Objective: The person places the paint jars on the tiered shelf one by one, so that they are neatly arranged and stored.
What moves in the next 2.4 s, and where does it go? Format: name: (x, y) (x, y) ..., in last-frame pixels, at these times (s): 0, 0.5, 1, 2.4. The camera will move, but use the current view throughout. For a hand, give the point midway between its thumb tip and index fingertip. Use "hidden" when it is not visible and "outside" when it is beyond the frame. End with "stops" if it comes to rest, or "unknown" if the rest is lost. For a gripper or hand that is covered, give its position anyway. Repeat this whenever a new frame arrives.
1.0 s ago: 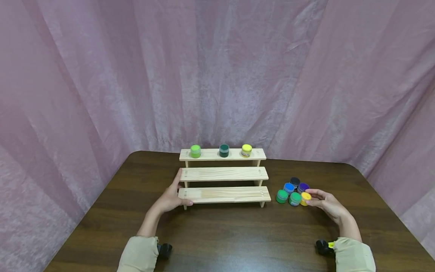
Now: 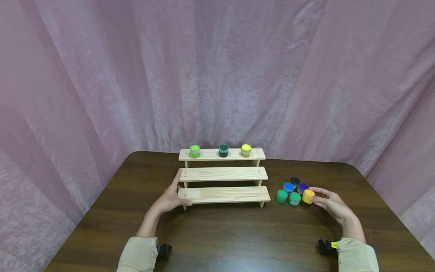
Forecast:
orange-yellow paint jar: (308, 196) (310, 191) (309, 185) (285, 169)
right hand: (305, 192) (307, 188) (308, 182) (283, 164)

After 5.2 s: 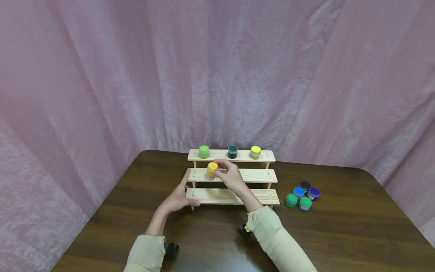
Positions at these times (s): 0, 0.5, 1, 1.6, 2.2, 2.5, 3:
orange-yellow paint jar: (212, 169) (207, 171) (205, 171) stops
right hand: (211, 166) (206, 167) (204, 168) (204, 168) (211, 166) (215, 166) (225, 162)

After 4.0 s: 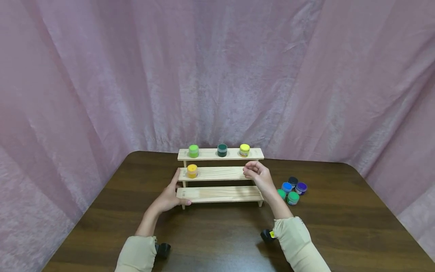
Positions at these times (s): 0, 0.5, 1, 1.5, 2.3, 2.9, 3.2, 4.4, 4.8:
right hand: (243, 168) (253, 170) (260, 172) (269, 171) (292, 171) (303, 173) (309, 175) (298, 188) (300, 187)

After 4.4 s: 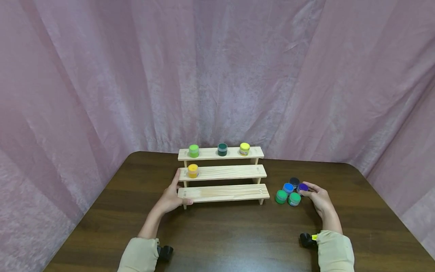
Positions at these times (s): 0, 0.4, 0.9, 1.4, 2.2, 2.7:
purple paint jar: (302, 189) (305, 188) (310, 185) (310, 179) (295, 168) (279, 165)
right hand: (298, 186) (300, 185) (306, 179) (307, 174) (292, 162) (276, 159)

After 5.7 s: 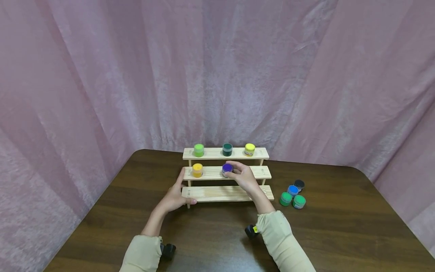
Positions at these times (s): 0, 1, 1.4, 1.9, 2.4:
right hand: (224, 167) (226, 166) (232, 165) (240, 166) (254, 168)

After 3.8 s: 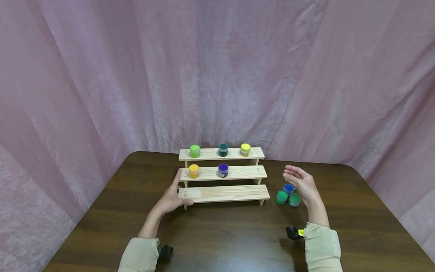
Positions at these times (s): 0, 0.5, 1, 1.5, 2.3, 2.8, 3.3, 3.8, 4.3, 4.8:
green paint jar: (294, 200) (294, 200) (294, 200) (294, 200) (294, 200) (295, 201) (298, 197) (300, 194) (300, 192) (300, 187)
right hand: (282, 170) (291, 177) (293, 188) (291, 196) (290, 198) (291, 197) (294, 194) (297, 190) (298, 188) (298, 184)

